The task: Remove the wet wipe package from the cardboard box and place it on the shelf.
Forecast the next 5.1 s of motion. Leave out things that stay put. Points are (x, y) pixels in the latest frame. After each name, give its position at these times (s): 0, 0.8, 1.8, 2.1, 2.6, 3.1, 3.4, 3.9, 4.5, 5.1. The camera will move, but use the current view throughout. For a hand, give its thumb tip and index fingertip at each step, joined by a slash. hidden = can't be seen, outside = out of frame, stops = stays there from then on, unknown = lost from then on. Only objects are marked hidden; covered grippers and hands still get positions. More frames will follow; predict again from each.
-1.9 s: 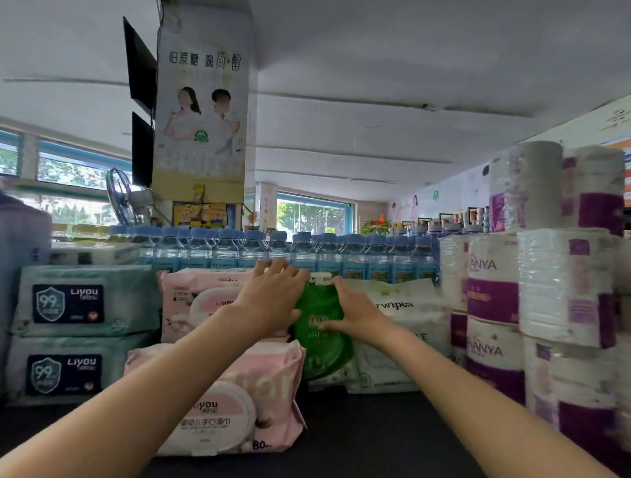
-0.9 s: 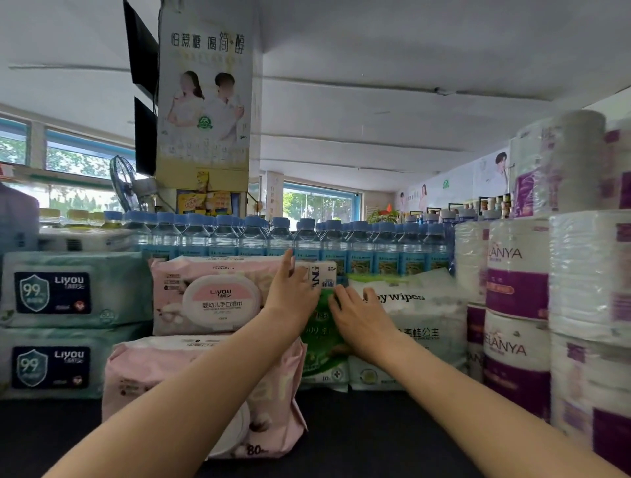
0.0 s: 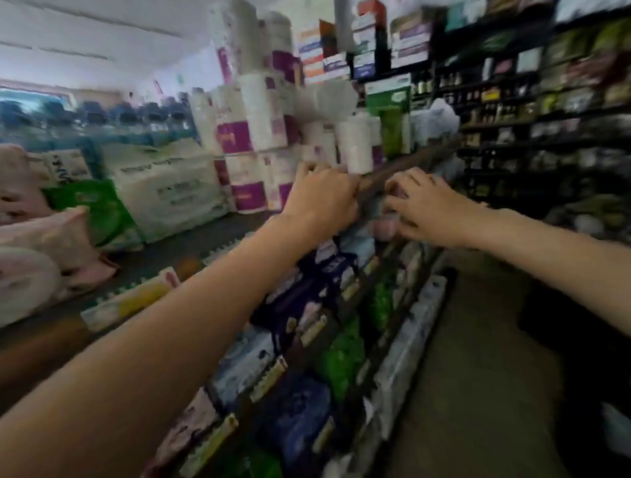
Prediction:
green wet wipe pack: hidden outside outside outside outside (376, 257) (195, 162) (104, 188) (108, 211) hidden
left hand: (354, 194)/(352, 188) outside outside outside outside (361, 217)/(354, 219) (137, 158)/(135, 142) (65, 179)/(65, 164) (86, 189)/(92, 191) (410, 302)/(411, 300)
right hand: (393, 224)/(383, 201) outside outside outside outside (379, 246)/(371, 229) (198, 153)/(207, 130) (106, 177)/(101, 147) (129, 185)/(118, 163) (459, 295)/(454, 287)

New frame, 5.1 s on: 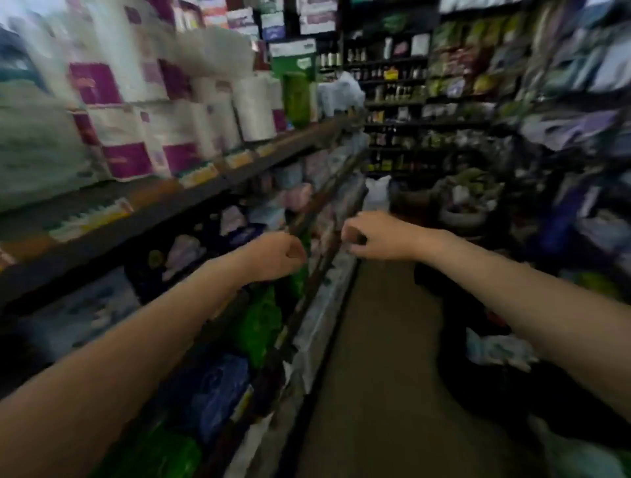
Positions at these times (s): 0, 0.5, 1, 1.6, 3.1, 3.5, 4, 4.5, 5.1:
green wet wipe pack: outside outside outside (606, 411) outside outside outside stops
left hand: (302, 259)/(305, 258) (541, 380)/(541, 380) (570, 443)/(567, 443) (568, 402)/(556, 396) outside outside (149, 175)/(161, 172) (546, 383)/(549, 384) outside
right hand: (345, 248)/(342, 242) outside outside (604, 392)/(622, 390) outside outside (181, 205)/(183, 208) outside outside

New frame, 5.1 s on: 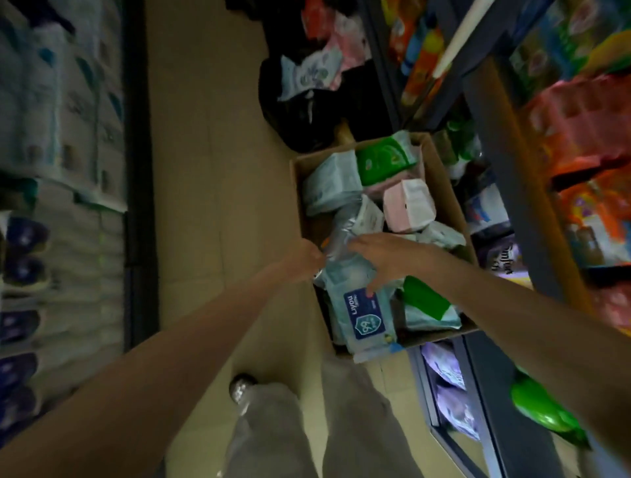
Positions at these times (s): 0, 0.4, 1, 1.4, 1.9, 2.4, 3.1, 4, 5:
teal Liyou wet wipe pack: (360, 307) (370, 312) (255, 233) hidden hidden hidden hidden hidden hidden
silver and purple kitchen wipe pack: (342, 232) (342, 232) (342, 232) (342, 232) (342, 232) (342, 232) (342, 232) (342, 232) (348, 245)
left hand: (319, 260)/(315, 264) (309, 268)/(311, 272) (228, 302)/(232, 241) unknown
right hand: (367, 294)/(349, 251) (360, 320)/(328, 267) (208, 249)/(191, 189) unknown

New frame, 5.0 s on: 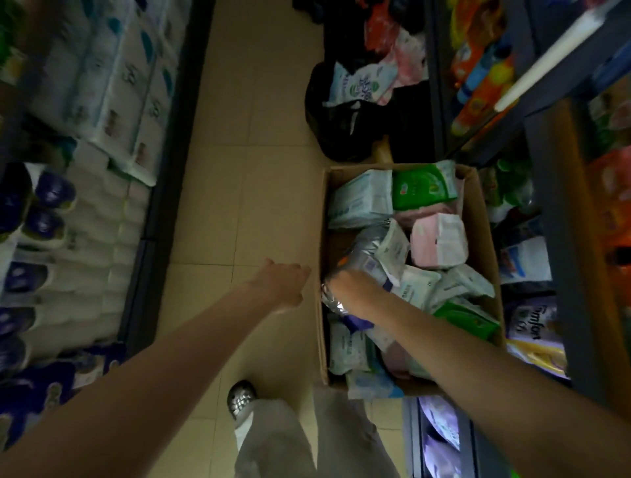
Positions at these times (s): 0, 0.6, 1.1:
silver and purple kitchen wipe pack: (363, 271) (360, 270) (327, 245)
left hand: (298, 287)/(305, 268) (280, 303)/(289, 296) (265, 180)/(297, 153)
right hand: (343, 286)/(337, 286) (337, 300)/(333, 311) (302, 174)/(300, 177)

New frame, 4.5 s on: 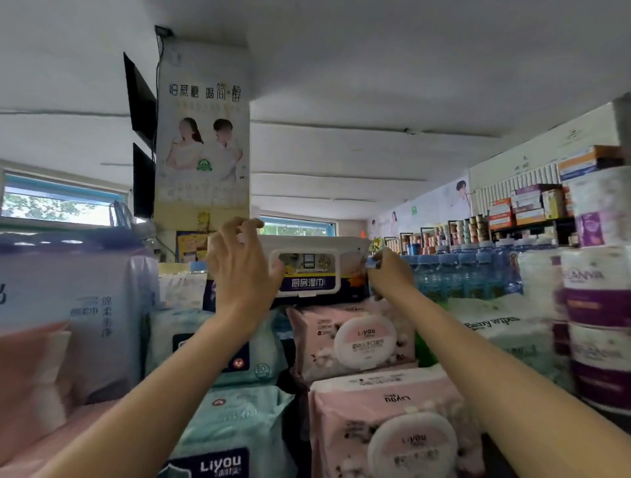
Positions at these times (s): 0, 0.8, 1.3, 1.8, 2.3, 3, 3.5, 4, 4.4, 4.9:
silver and purple kitchen wipe pack: (296, 271) hidden hidden hidden hidden hidden hidden hidden (324, 300) (324, 300)
green wet wipe pack: hidden hidden hidden hidden hidden hidden hidden hidden outside (585, 330)

